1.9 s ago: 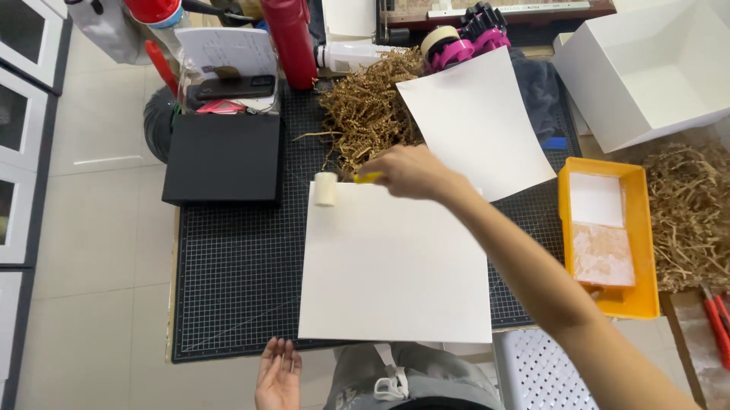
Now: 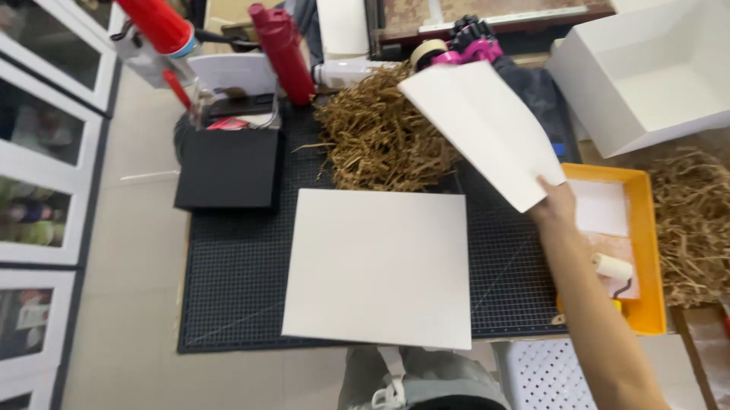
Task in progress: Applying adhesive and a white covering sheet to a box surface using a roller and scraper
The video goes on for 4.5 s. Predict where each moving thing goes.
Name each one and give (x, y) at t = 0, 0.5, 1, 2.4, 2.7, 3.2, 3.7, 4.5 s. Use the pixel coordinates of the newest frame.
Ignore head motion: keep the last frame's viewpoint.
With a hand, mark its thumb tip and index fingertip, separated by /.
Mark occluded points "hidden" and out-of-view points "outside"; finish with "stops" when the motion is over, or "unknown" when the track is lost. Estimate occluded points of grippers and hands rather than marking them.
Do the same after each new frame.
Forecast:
white covering sheet: (488, 128) (426, 219) (395, 272) (373, 243) (373, 244) (373, 245) (375, 253) (362, 248)
left hand: (212, 408)/(224, 383) (226, 285)/(241, 251) (301, 274)/(300, 289) (290, 257)/(291, 269) (290, 256)/(289, 269) (290, 257)/(290, 270) (289, 264)/(292, 272) (288, 269)/(292, 279)
right hand: (531, 164)/(546, 157) (513, 228)/(520, 206) (499, 279)/(496, 293) (471, 243)/(472, 250) (472, 246)/(473, 253) (471, 247)/(474, 253) (479, 258)/(481, 259) (458, 242)/(458, 247)

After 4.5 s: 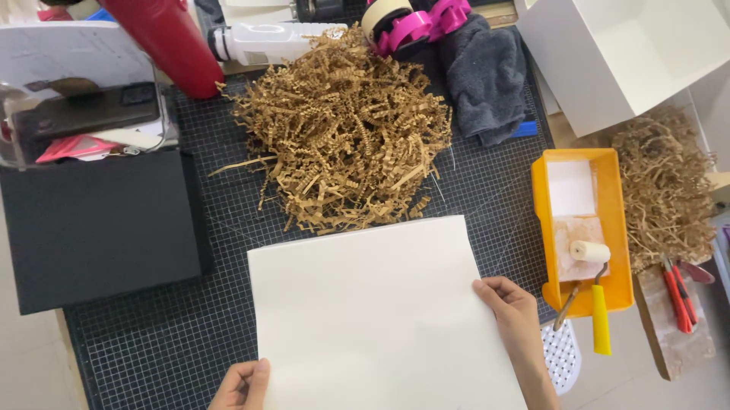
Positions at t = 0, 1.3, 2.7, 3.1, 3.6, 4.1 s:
white covering sheet: (376, 336) (392, 327) (387, 328) (385, 330) (378, 325) (377, 325)
left hand: (265, 364)/(273, 374) (271, 361)/(278, 379) outside outside/(271, 401) outside outside
right hand: (475, 283)/(476, 289) (479, 286)/(479, 293) (493, 367)/(498, 360) (485, 390)/(484, 360) (484, 385)/(480, 361) (486, 383)/(479, 360)

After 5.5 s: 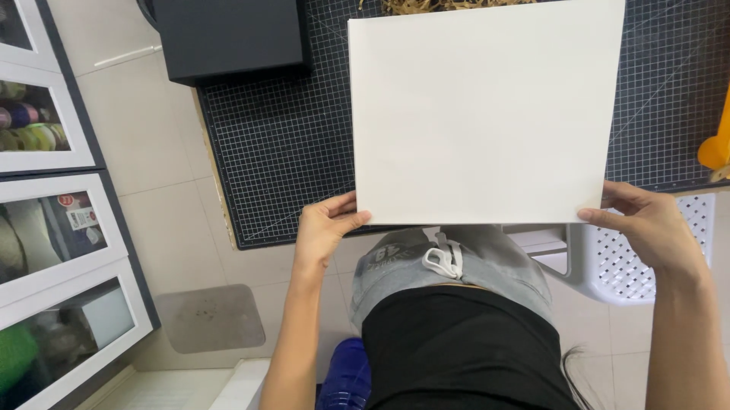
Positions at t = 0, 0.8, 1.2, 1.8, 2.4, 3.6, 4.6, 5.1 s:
white covering sheet: (482, 117) (481, 118) (481, 117) (473, 120) (477, 96) (485, 103) (465, 113) (487, 113)
white box: (482, 120) (482, 120) (482, 120) (482, 120) (478, 86) (484, 92) (464, 114) (487, 113)
left hand: (371, 217)/(360, 190) (370, 218)/(359, 192) (471, 192)/(471, 149) (454, 75)/(442, 31) (366, 19)/(361, 13) (364, 19)/(358, 12) (369, 140)/(350, 123) (380, 176)/(356, 154)
right hand: (581, 214)/(582, 186) (581, 214)/(583, 182) (480, 190)/(475, 155) (527, 62)/(542, 17) outside (611, 1)/(608, 3) (598, 130)/(601, 102) (580, 176)/(591, 154)

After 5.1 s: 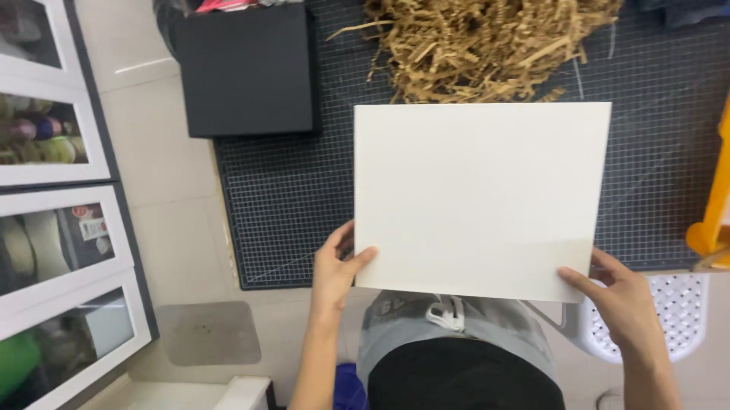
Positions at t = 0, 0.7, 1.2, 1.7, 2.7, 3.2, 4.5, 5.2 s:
white covering sheet: (479, 199) (483, 194) (482, 193) (482, 194) (456, 198) (463, 196) stops
white box: (479, 199) (481, 195) (481, 195) (480, 195) (458, 198) stops
left hand: (375, 250)/(356, 222) (375, 271)/(355, 237) (375, 272)/(356, 237) (375, 271)/(356, 238) (376, 151)/(361, 133) (374, 109)/(369, 104) (378, 109)/(332, 70) (454, 146)/(405, 117)
right hand: (563, 271)/(575, 246) (556, 281)/(561, 263) (557, 280)/(560, 263) (554, 280)/(557, 264) (579, 137)/(595, 132) (599, 97)/(582, 119) outside/(720, 19) outside

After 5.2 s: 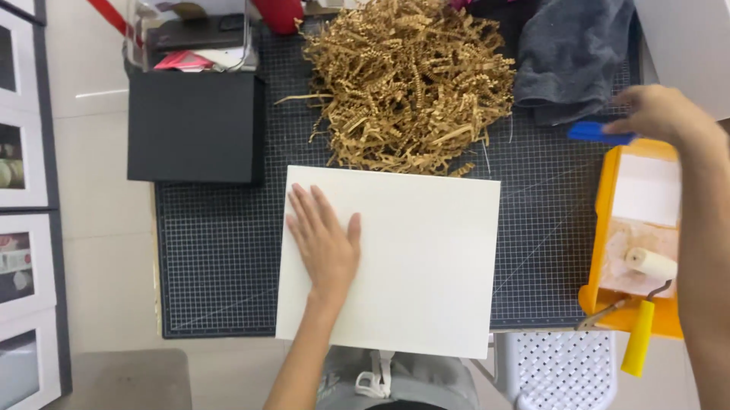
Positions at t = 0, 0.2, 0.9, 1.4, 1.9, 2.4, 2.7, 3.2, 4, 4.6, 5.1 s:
blue plastic scraper: (600, 132) (611, 159) (458, 309) (407, 344) (275, 338) (303, 339) (264, 344) (231, 381) (373, 355) (485, 328) (526, 183)
left hand: (370, 218)/(328, 190) (463, 268)/(454, 225) (352, 264)/(358, 229) (348, 254)/(356, 217) (348, 255)/(358, 218) (347, 255)/(356, 219) (348, 256)/(358, 219) (347, 256)/(357, 219) (346, 260)/(359, 221) (427, 304)/(425, 257) (462, 308)/(462, 261)
right hand: (601, 134)/(624, 111) (624, 154)/(619, 139) (464, 319)/(475, 292) (422, 355)/(426, 341) (289, 348)/(294, 326) (318, 357)/(324, 332) (275, 351)/(289, 331) (253, 380)/(246, 363) (374, 357)/(384, 349) (485, 325)/(488, 311) (517, 187)/(525, 161)

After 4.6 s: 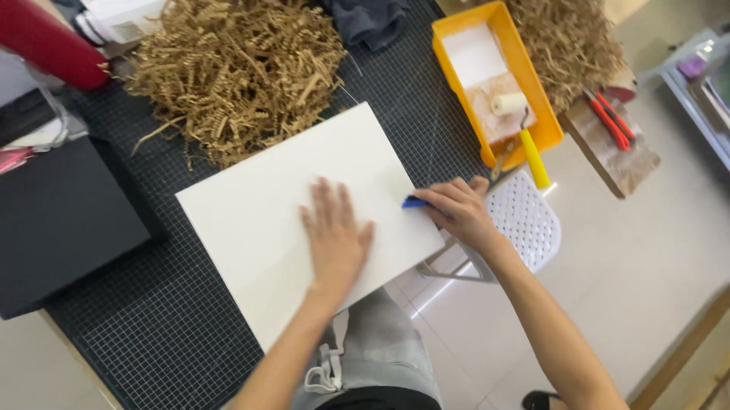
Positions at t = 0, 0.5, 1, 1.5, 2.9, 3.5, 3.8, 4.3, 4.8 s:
blue plastic scraper: (417, 203) (373, 77) (369, 6) hidden (194, 152) (219, 266) (153, 182) (154, 189) (225, 150)
dark grey cloth: (367, 19) (367, 19) (367, 19) outside outside stops
left hand: (371, 225)/(342, 187) (398, 209)/(373, 171) (375, 132)/(367, 104) (362, 54)/(358, 49) (336, 320)/(293, 263) (336, 376)/(302, 315) (347, 383)/(295, 329) (349, 382)/(310, 331) (348, 377)/(301, 332)
right hand: (421, 206)/(413, 192) (373, 86)/(362, 59) (368, 6)/outside (382, 31)/(373, 14) (181, 141)/(223, 168) (255, 257)/(189, 288) (166, 181)/(130, 182) (168, 189)/(126, 187) (228, 156)/(227, 148)

